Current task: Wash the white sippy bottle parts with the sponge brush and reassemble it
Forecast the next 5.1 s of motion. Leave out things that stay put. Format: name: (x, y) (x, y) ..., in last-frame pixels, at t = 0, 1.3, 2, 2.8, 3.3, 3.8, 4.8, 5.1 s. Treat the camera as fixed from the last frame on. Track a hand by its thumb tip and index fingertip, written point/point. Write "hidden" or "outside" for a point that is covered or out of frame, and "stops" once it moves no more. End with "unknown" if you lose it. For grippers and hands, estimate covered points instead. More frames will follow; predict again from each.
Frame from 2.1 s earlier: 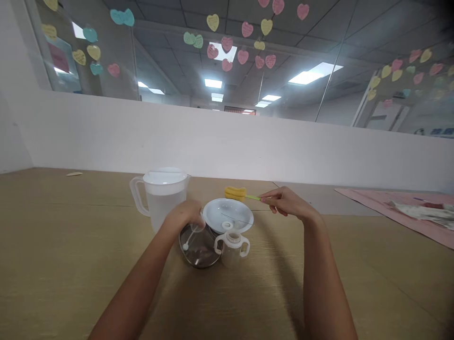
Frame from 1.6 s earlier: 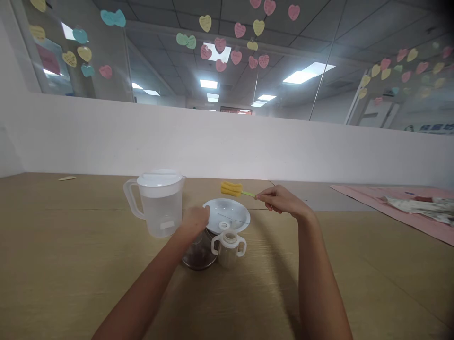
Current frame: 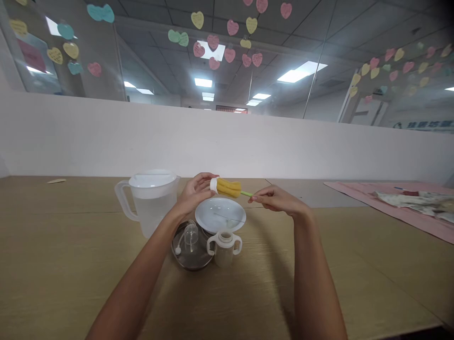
yellow sponge brush with green handle: (239, 192) (246, 191) (243, 170) (241, 177) (248, 175) (245, 186) (246, 187) (246, 193)
white screw collar ring: (214, 186) (215, 189) (213, 192) (216, 187) (206, 183) (193, 239) (193, 248) (193, 248)
left hand: (218, 193)/(217, 179) (219, 197)/(220, 180) (217, 199)/(207, 161) (218, 193)/(211, 176) (202, 175)/(208, 180) (197, 245)/(198, 233) (229, 224)/(232, 224) (219, 213)/(225, 204)
right hand: (252, 199)/(251, 205) (259, 196)/(263, 203) (251, 183)/(254, 188) (253, 186)/(254, 190) (260, 187)/(261, 189) (257, 192)/(261, 198) (257, 193)/(261, 199) (259, 198)/(263, 206)

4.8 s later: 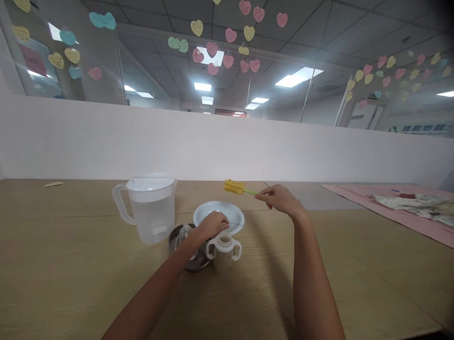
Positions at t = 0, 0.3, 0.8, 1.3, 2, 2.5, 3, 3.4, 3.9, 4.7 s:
yellow sponge brush with green handle: (244, 191) (244, 196) (230, 196) (241, 190) (246, 188) (251, 187) (252, 188) (251, 189) (250, 191) (253, 186)
clear silicone nipple: hidden (220, 209) (217, 200) (214, 191) (213, 203) (207, 229) (202, 252) (202, 252) hidden hidden
left hand: (228, 228)/(230, 228) (217, 217)/(223, 208) (214, 200)/(209, 184) (210, 191)/(203, 177) (207, 201)/(208, 192) (202, 248)/(204, 239) (191, 247)/(195, 243) (188, 245)/(191, 243) (198, 244)/(194, 247) (227, 262)/(233, 227)
right hand: (255, 196)/(258, 203) (256, 201)/(261, 209) (245, 201)/(247, 208) (251, 199)/(259, 207) (256, 195)/(262, 204) (261, 195)/(264, 201) (262, 196)/(266, 202) (262, 196)/(265, 202) (261, 197)/(265, 204) (264, 195)/(266, 199)

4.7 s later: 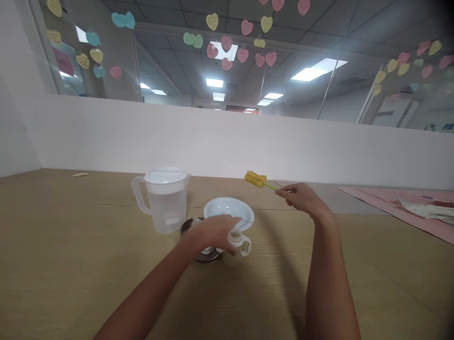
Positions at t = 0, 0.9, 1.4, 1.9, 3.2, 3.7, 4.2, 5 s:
yellow sponge brush with green handle: (265, 183) (249, 189) (236, 199) (227, 196) (230, 195) (239, 201) (265, 192) (259, 215)
clear sippy bottle with white handles: (234, 247) (210, 190) (217, 199) (212, 196) (209, 198) (204, 199) (204, 200) (256, 254)
left hand: (236, 255)/(242, 222) (229, 200)/(223, 177) (225, 205)/(230, 190) (221, 200)/(227, 190) (222, 204)/(229, 191) (213, 203)/(224, 194) (217, 204)/(220, 206) (273, 263)/(272, 221)
right hand: (276, 193)/(278, 197) (271, 198)/(265, 203) (250, 203)/(248, 208) (235, 200)/(236, 206) (237, 200)/(242, 210) (255, 207)/(260, 215) (277, 200)/(280, 207) (267, 225)/(270, 227)

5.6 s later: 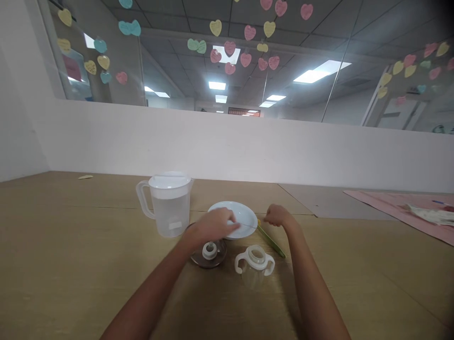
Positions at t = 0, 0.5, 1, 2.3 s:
thin wire straw brush: (245, 225) (232, 221) (245, 207) (260, 189)
weighted straw with round disc: (192, 246) (191, 245) (189, 240) (229, 202)
left hand: (236, 227)/(233, 226) (202, 235)/(200, 236) (202, 229)/(199, 231) (235, 202)/(238, 201)
right hand: (264, 223)/(267, 225) (245, 229)/(241, 230) (244, 204)/(240, 200) (261, 177)/(256, 187)

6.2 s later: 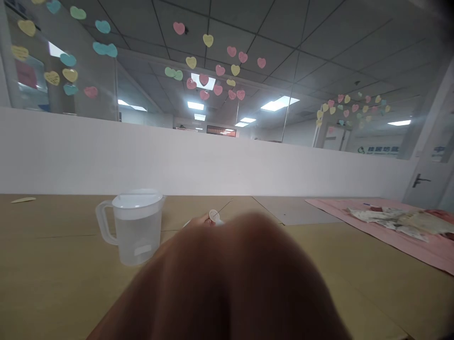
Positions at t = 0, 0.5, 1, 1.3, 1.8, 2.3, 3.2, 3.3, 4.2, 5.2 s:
thin wire straw brush: hidden hidden (220, 204) (221, 204) (217, 201) (217, 206) (260, 200) (271, 198) (217, 235) (203, 243)
weighted straw with round disc: hidden hidden (211, 216) (210, 218) (212, 222) (213, 218) (215, 224) (205, 224) (205, 219) (225, 265)

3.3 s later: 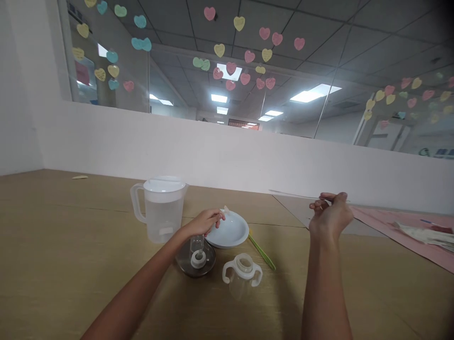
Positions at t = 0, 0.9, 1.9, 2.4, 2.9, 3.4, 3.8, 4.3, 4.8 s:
clear sippy bottle with white handles: (242, 274) (242, 274) (242, 274) (242, 274) (242, 274) (242, 274) (242, 274) (242, 274) (225, 260)
white screw collar ring: (198, 259) (198, 259) (198, 259) (198, 259) (198, 238) (224, 206) (226, 204) (238, 205) (243, 207)
clear silicone nipple: hidden hidden hidden hidden hidden (223, 204) (225, 204) (237, 204) (241, 205)
thin wire straw brush: (297, 195) (233, 226) (219, 232) (219, 232) (219, 232) hidden hidden hidden hidden
weighted straw with round disc: (223, 213) (223, 209) (242, 256) (223, 255) stops
left hand: (225, 215)/(226, 221) (221, 210)/(223, 214) (245, 272)/(240, 263) (205, 252)/(209, 241) (199, 230)/(199, 232) (219, 203)/(219, 206) (223, 208)/(222, 208) (227, 238)/(229, 214) (231, 246)/(228, 247)
right hand: (339, 192)/(320, 196) (245, 213)/(246, 214) (242, 241)/(237, 220) (228, 237)/(228, 222) (227, 234)/(228, 219) (220, 213)/(217, 203) (224, 210)/(220, 202) (229, 209)/(236, 208) (234, 212)/(240, 213)

